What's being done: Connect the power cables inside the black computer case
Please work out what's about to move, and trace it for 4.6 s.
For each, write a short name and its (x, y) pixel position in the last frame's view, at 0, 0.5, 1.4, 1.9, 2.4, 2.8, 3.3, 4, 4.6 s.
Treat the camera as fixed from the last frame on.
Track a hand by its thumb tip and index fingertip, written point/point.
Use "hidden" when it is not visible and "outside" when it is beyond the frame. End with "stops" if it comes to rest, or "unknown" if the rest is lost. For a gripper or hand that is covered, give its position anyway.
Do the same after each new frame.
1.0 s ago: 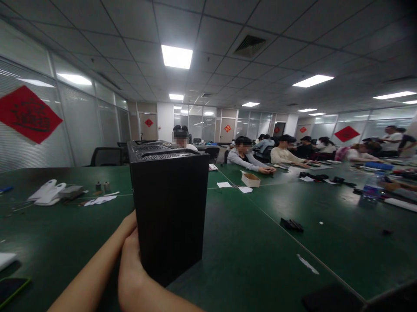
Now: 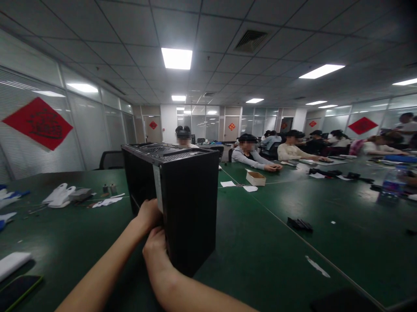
black computer case: (171, 201) (176, 193) (185, 190) (184, 189) (184, 189) (182, 187) stops
multicolored power cable bundle: (185, 198) (185, 198) (185, 198) (185, 198) (185, 198) (178, 199) (181, 188) (191, 192) (182, 188)
left hand: (164, 206)/(165, 210) (147, 184)/(146, 192) (173, 211)/(164, 213) (171, 212)/(165, 214) (172, 214)/(165, 213) (171, 214)/(167, 210) (184, 192)/(182, 173) (182, 188)/(187, 178) (177, 187)/(183, 174)
right hand: (155, 242)/(156, 230) (186, 226)/(192, 222) (211, 207)/(218, 207) (210, 208)/(217, 208) (200, 198)/(200, 194) (189, 194)/(186, 191) (185, 175)/(189, 184) (190, 177)/(201, 189) (176, 183)/(177, 184)

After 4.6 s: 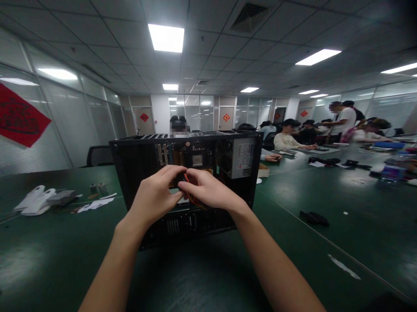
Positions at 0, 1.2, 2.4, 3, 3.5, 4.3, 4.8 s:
multicolored power cable bundle: (190, 190) (194, 181) (198, 186) (197, 189) (198, 188) (202, 186) (209, 190)
left hand: (181, 188)/(188, 170) (193, 192)/(194, 167) (197, 197)/(197, 172) (201, 200)/(201, 175) (200, 201)/(201, 177) (200, 197)/(201, 174) (195, 186)/(198, 175)
right hand: (180, 182)/(181, 184) (194, 189)/(176, 169) (199, 196)/(182, 162) (198, 200)/(182, 160) (195, 202)/(181, 163) (196, 199)/(184, 165) (199, 171)/(190, 162)

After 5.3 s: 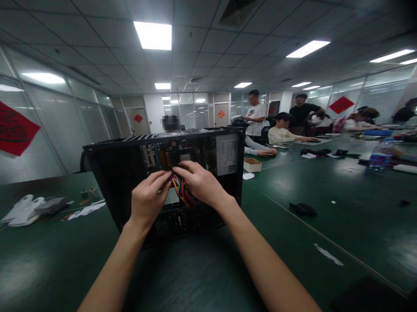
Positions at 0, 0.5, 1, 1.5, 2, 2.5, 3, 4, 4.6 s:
multicolored power cable bundle: (182, 190) (184, 193) (191, 192) stops
left hand: (171, 182)/(173, 174) (176, 188)/(180, 183) (183, 185)/(185, 182) (182, 187)/(185, 184) (182, 186)/(183, 184) (181, 185)/(183, 186) (190, 189)/(188, 201) (187, 193)/(184, 200) (186, 193)/(182, 197)
right hand: (186, 176)/(174, 166) (192, 182)/(186, 181) (202, 183)/(199, 181) (200, 187)/(198, 185) (198, 190)/(197, 189) (197, 190)/(196, 189) (195, 184)/(193, 182) stops

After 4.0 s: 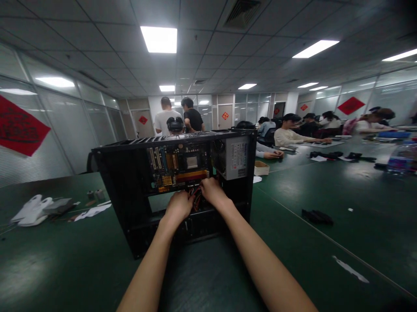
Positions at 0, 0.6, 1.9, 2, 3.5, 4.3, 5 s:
left hand: (193, 196)/(190, 204) (192, 196)/(188, 201) (189, 187)/(187, 191) (189, 187)/(187, 191) (190, 194)/(189, 204) (188, 215)/(188, 216) (189, 219)/(190, 216)
right hand: (203, 186)/(201, 187) (202, 187)/(202, 187) (202, 187)/(202, 187) (203, 187)/(202, 188) (199, 191)/(199, 193) (213, 210)/(223, 207) (217, 211)/(224, 209)

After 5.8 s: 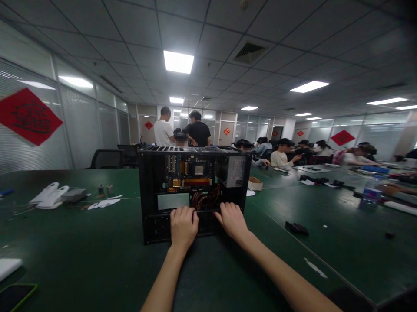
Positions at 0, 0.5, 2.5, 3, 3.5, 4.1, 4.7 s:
black computer case: (194, 194) (194, 194) hidden hidden (177, 209) (182, 198) (192, 187)

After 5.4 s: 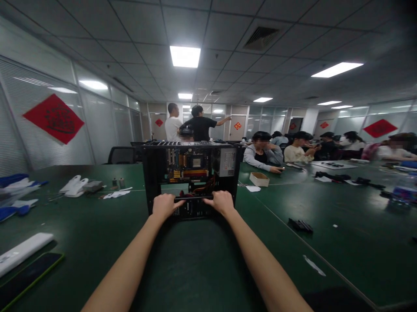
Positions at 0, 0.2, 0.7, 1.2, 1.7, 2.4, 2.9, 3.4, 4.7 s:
black computer case: (192, 181) (192, 181) (190, 186) (187, 187) (181, 186) (186, 187) stops
multicolored power cable bundle: (197, 190) (197, 190) (197, 190) (197, 190) (197, 190) (187, 191) (196, 168) (187, 168) (177, 170)
left hand: (186, 200)/(173, 203) (185, 200)/(172, 203) (182, 204)/(170, 204) (175, 200)/(170, 207) (174, 200)/(169, 205) (174, 200)/(171, 207) (188, 192)/(186, 174) (188, 182)/(189, 167) (193, 191)/(199, 175)
right hand: (204, 199)/(215, 198) (204, 199)/(215, 198) (202, 204)/(215, 204) (203, 205)/(215, 204) (202, 206)/(214, 205) (184, 200)/(189, 204) (194, 176)/(202, 183) (199, 184)/(199, 189) (192, 186)/(189, 186)

